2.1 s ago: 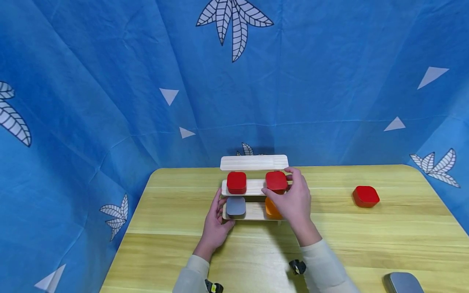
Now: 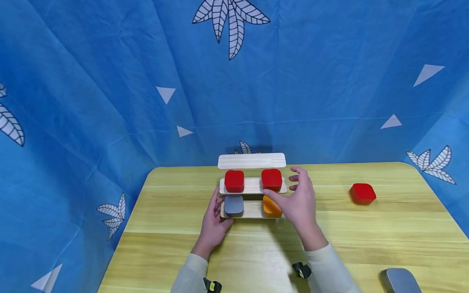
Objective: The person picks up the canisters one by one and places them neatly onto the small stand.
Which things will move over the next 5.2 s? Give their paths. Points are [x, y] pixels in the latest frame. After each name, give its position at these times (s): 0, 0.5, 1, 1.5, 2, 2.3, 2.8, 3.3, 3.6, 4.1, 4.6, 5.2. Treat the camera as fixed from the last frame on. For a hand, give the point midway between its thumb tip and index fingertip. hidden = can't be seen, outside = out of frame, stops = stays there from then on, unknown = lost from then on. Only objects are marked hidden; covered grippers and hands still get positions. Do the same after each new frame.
right hand: [279, 178] [284, 181] [289, 184] [293, 187] [297, 190] [299, 192] [304, 196] [308, 198] [311, 200] [317, 203] [326, 208] [335, 217]

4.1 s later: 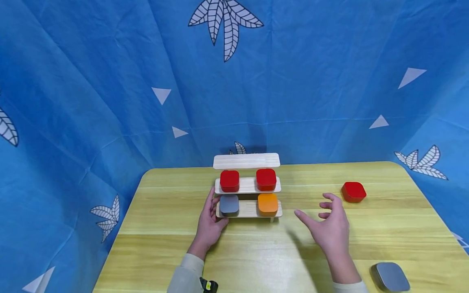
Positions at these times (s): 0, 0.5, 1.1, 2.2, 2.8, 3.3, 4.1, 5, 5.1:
right hand: [310, 201] [318, 206] [328, 214] [346, 227] [364, 235] [373, 243] [377, 254] [383, 270] [384, 270]

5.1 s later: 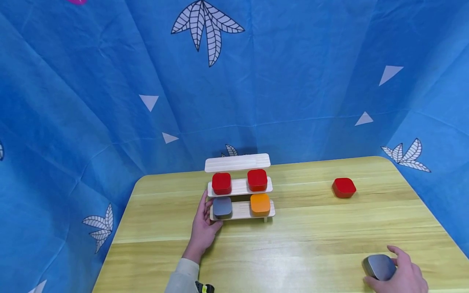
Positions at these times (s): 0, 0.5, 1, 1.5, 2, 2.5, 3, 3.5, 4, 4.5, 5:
dark gray square canister: [380, 267] [379, 266] [377, 263] [372, 253] [364, 245] [360, 240] [353, 232] [343, 224] [333, 218] [322, 210] [310, 204]
right hand: [376, 263] [375, 262] [375, 259] [369, 245] [363, 236] [360, 231] [355, 224] [345, 217] [336, 212] [325, 204] [314, 198]

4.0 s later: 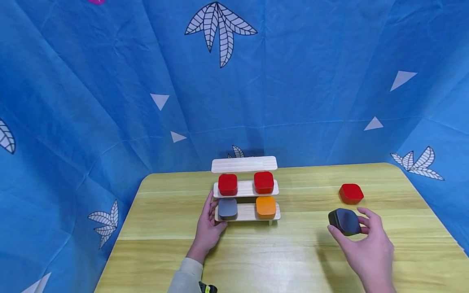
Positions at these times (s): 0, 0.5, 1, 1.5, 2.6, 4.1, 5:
dark gray square canister: [344, 221] [334, 214] [323, 207] [312, 202] [287, 193] [270, 184] [257, 176]
right hand: [344, 217] [333, 209] [322, 202] [311, 198] [287, 190] [268, 183] [254, 176]

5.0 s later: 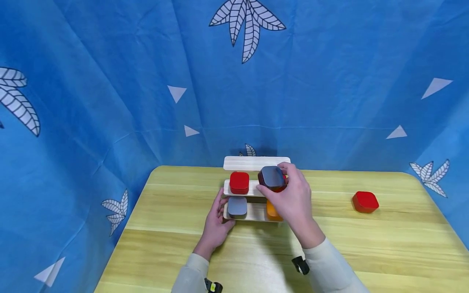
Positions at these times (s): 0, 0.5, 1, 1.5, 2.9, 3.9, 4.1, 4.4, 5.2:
dark gray square canister: [272, 177] [260, 173] [252, 168] [246, 164] [238, 157] stops
right hand: [269, 177] [257, 172] [251, 167] [244, 161] [236, 155] [251, 160] [256, 161] [263, 162] [283, 162]

